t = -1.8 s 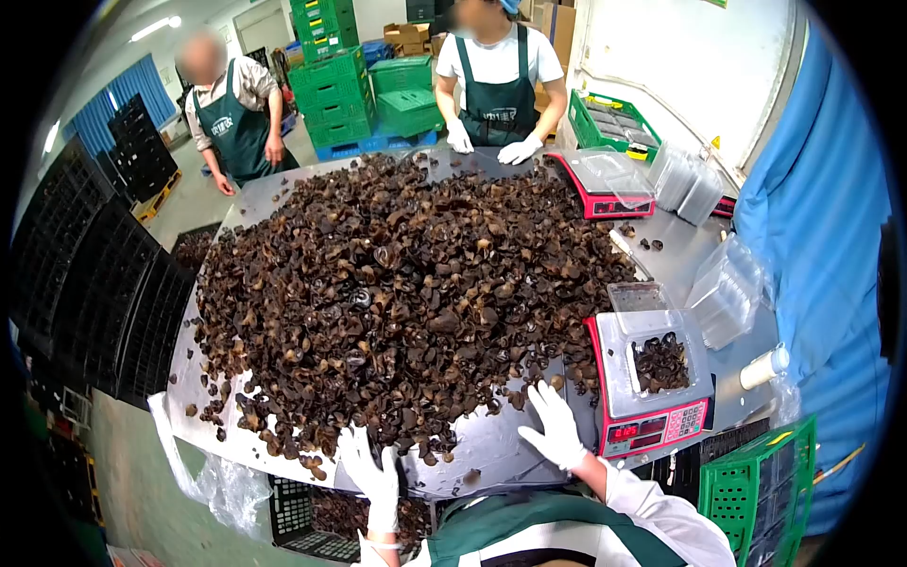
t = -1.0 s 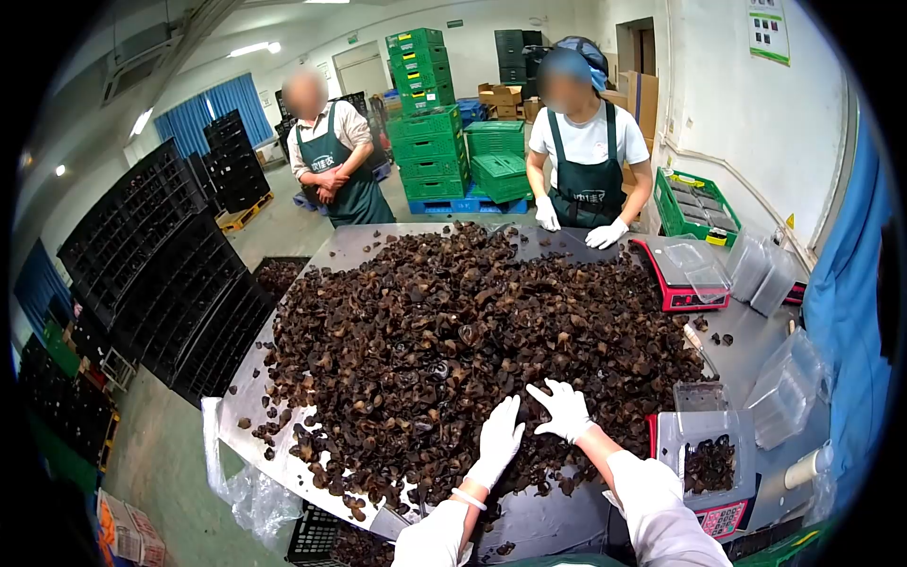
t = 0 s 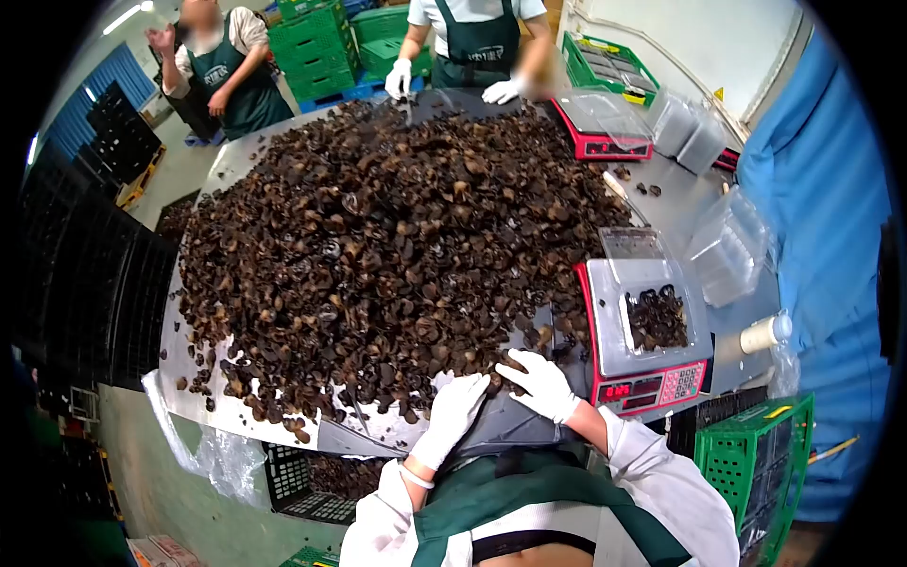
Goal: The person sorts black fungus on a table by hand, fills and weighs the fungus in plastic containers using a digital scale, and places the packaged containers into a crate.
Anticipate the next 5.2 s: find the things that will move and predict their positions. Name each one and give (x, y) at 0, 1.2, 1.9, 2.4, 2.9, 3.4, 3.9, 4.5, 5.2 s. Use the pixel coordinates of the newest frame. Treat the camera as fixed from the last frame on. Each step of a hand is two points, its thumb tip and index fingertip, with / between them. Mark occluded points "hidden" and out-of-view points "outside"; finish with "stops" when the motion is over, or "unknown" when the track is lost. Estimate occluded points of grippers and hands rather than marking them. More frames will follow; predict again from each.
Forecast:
handful of black fungus: hidden hidden (492, 395) (514, 388) (487, 392) (571, 380) (672, 314) hidden hidden
left hand: (482, 397)/(485, 379) (492, 395)/(497, 383) (474, 425)/(477, 407) (449, 391)/(461, 382) (467, 396)/(475, 379) (516, 401)/(521, 380) (570, 392)/(573, 379) (657, 348)/(655, 328) (615, 339)/(614, 323)
right hand: (513, 395)/(498, 367) (524, 420)/(520, 386) (511, 421)/(504, 395) (539, 366)/(514, 369) (497, 387)/(486, 373) (574, 385)/(575, 367) (675, 341)/(680, 305) (676, 335)/(677, 326) (704, 308)/(707, 292)

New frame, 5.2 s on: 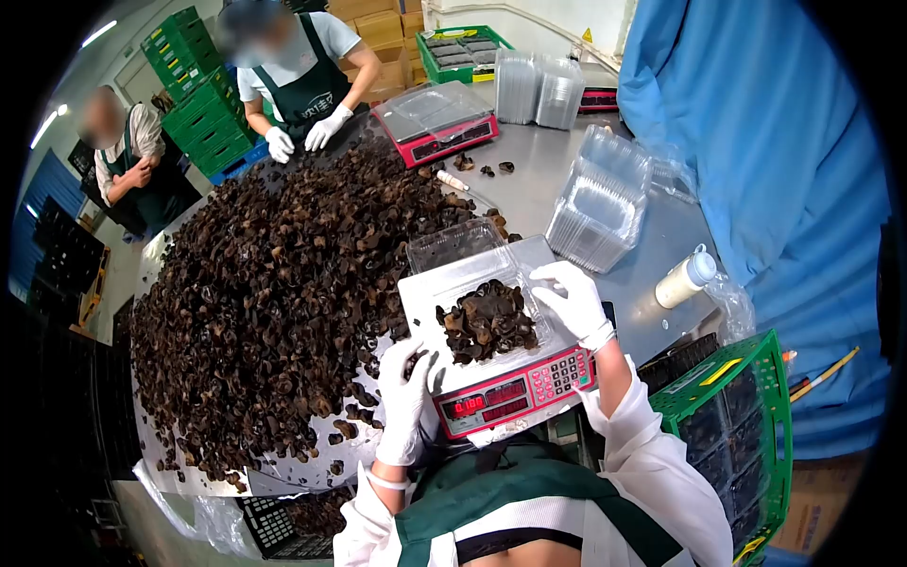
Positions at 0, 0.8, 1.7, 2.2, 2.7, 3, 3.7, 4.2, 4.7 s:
clear plastic clamshell container: (482, 308) (471, 320) stops
left hand: (426, 360)/(420, 343) (440, 370)/(423, 340) (435, 364)/(429, 363) (430, 385)/(429, 374) (436, 412)/(429, 401) (419, 436)/(416, 428) (304, 495)/(288, 483) (342, 428)/(337, 422) (319, 439)/(323, 442)
right hand: (530, 296)/(533, 275) (516, 359)/(499, 295) (495, 364)/(479, 313) (456, 364)/(447, 346) (440, 390)/(441, 385) (430, 425)/(426, 420) (430, 459)/(421, 452) (392, 422)/(383, 404) (400, 407)/(392, 403)

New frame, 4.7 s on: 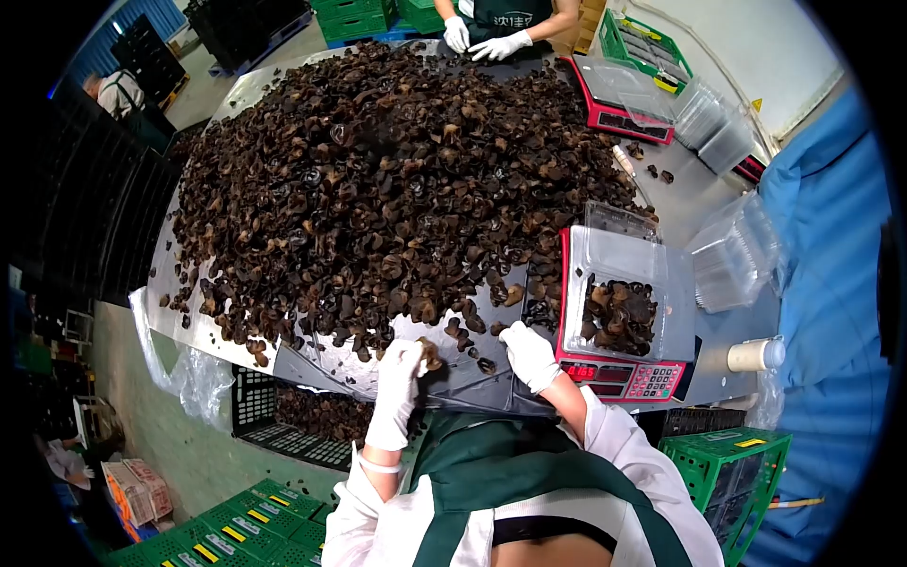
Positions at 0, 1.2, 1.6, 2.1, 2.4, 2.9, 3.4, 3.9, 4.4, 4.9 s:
clear plastic clamshell container: (619, 298) (619, 298) (620, 301) (614, 316) (615, 311) (590, 313) (568, 370) (770, 530) hidden hidden
left hand: (416, 346)/(418, 352) (443, 329)/(440, 311) (574, 334)/(574, 316) (581, 330)/(577, 313) (582, 347)/(578, 335) (519, 328)/(522, 315) (556, 318)/(562, 298) (624, 342)/(625, 327) (599, 351)/(606, 339) (488, 388)/(485, 370)
right hand: (508, 346)/(502, 338) (615, 324)/(619, 301) (678, 287)/(686, 273) (674, 334)/(677, 320) (658, 343)/(655, 351) (620, 347)/(620, 320) (624, 387)/(657, 338) (774, 542)/(786, 548) (804, 401)/(808, 397) (723, 252)/(728, 245)

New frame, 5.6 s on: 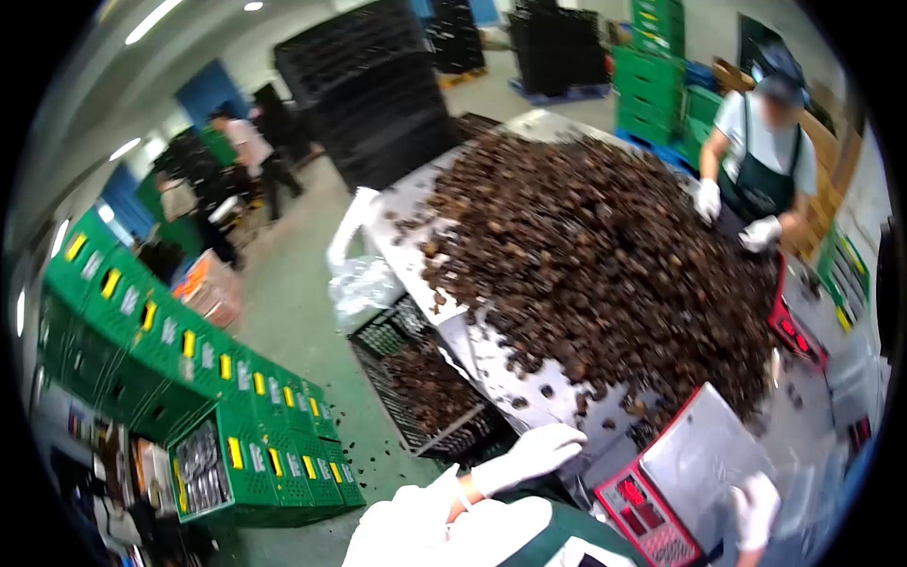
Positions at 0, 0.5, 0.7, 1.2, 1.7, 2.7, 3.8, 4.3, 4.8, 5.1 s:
clear plastic clamshell container: (777, 489) (721, 464) stops
small clump of black fungus scraps: hidden hidden hidden hidden hidden hidden (507, 400) (490, 404) (413, 372) hidden
left hand: (575, 448)/(581, 438) (498, 395)/(497, 387) (517, 406)/(520, 390) (533, 412)/(544, 399) (544, 404)/(557, 392) (549, 387)/(548, 382) (506, 377)/(520, 394) (487, 378)/(506, 396) (407, 358)/(418, 359) (408, 360)/(400, 346)
right hand: (737, 494)/(747, 495) (646, 452)/(653, 445) (590, 404)/(608, 390) (580, 433)/(587, 422) (574, 402)/(573, 385) (590, 392)/(595, 385) (532, 391)/(543, 376) (512, 386)/(521, 375) (553, 376)/(553, 371) (552, 385)/(561, 369)

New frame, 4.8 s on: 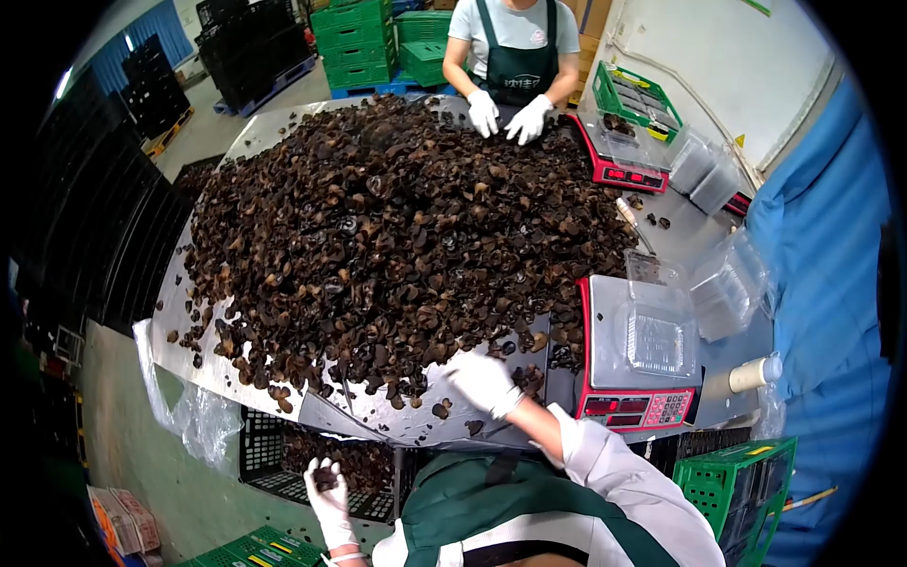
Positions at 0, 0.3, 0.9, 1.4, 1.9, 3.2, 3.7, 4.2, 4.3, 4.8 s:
left hand: (308, 473)/(316, 463) (309, 470)/(290, 463) (464, 424)/(462, 396) (467, 413)/(465, 388) (465, 411)/(462, 388) (497, 385)/(496, 366) (475, 399)/(481, 391) (473, 427)/(465, 394) (476, 433)/(467, 393) (477, 404)/(477, 392)
right hand: (449, 385)/(443, 380) (459, 397)/(453, 376) (527, 355)/(537, 323) (525, 375)/(529, 351) (504, 423)/(497, 413) (519, 380)/(517, 368) (514, 372)/(512, 361) (520, 370)/(516, 350) (530, 386)/(538, 350) (512, 395)/(512, 382)

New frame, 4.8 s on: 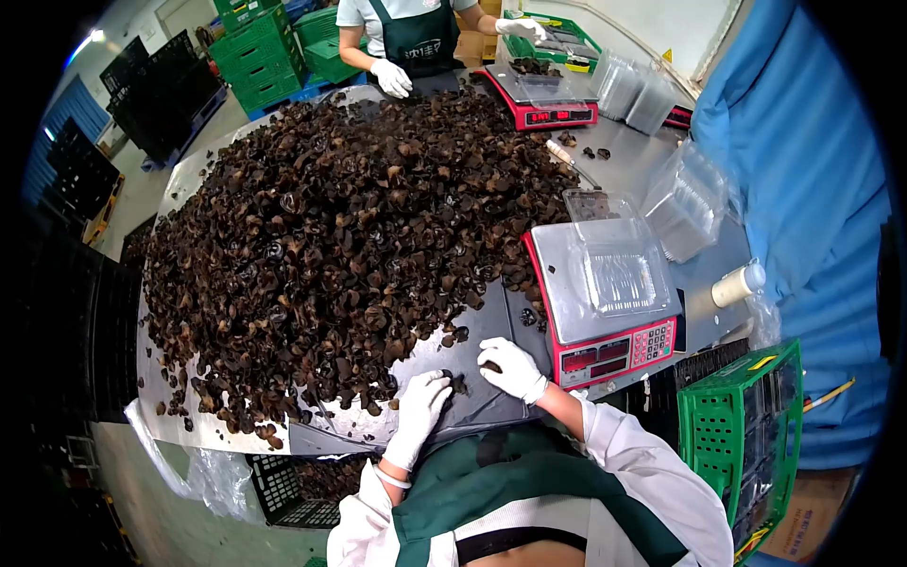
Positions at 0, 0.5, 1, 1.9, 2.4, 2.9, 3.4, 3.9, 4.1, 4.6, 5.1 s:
handful of black fungus: (472, 376) (479, 354) (579, 290) (631, 284) stops
left hand: (449, 391)/(446, 379) (408, 363)/(418, 360) (545, 277)/(555, 273) (406, 415)/(395, 404) (356, 410)/(335, 395) (413, 393)/(413, 385) (421, 416)/(410, 393) (411, 385)/(405, 366) (416, 399)/(416, 383) (403, 453)/(401, 439) (405, 457)/(402, 449)
right hand: (482, 372)/(479, 359) (515, 318)/(470, 319) (626, 266)/(588, 253) (670, 262)/(665, 254) (416, 349)/(393, 304) (446, 376)/(425, 359) (488, 380)/(480, 350) (468, 379)/(460, 356) (463, 378)/(457, 363) (448, 370)/(446, 359) (420, 375)/(419, 368)

